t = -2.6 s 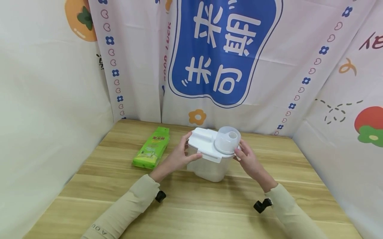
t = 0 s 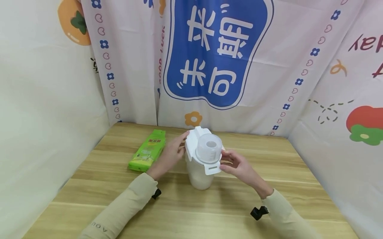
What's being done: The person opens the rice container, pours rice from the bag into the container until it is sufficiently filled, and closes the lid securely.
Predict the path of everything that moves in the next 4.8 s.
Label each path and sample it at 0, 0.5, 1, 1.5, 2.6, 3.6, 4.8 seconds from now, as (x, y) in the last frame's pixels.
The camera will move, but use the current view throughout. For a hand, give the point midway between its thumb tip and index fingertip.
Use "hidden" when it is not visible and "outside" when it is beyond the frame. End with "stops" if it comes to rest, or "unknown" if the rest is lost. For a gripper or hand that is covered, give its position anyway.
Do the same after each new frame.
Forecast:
left hand: (182, 139) (184, 148) (198, 160) (198, 157) (198, 155) (197, 155) (193, 158)
right hand: (215, 160) (214, 162) (213, 162) (211, 162) (211, 162) (211, 163) (217, 144)

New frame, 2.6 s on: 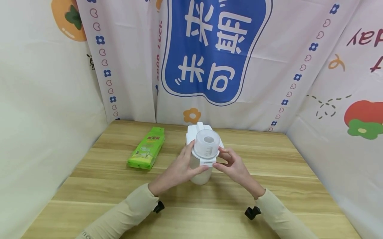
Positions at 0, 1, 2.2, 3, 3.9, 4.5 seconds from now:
left hand: (198, 152) (196, 152) (192, 155) (195, 153) (181, 141) (179, 137)
right hand: (210, 159) (211, 160) (216, 141) (217, 137) (217, 143) (217, 148)

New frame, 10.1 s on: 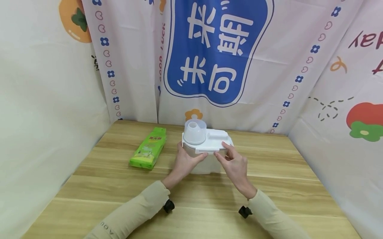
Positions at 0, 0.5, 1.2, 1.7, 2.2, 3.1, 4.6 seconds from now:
left hand: (191, 146) (189, 145) (187, 144) (186, 145) (186, 145) (182, 140) (185, 141)

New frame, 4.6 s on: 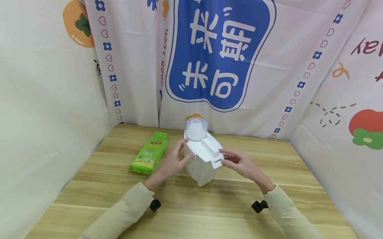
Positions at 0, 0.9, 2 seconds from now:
translucent rice container with white lid: (202, 153) (204, 153) (210, 152)
left hand: (187, 146) (202, 155) (208, 153)
right hand: (215, 157) (216, 155) (222, 152)

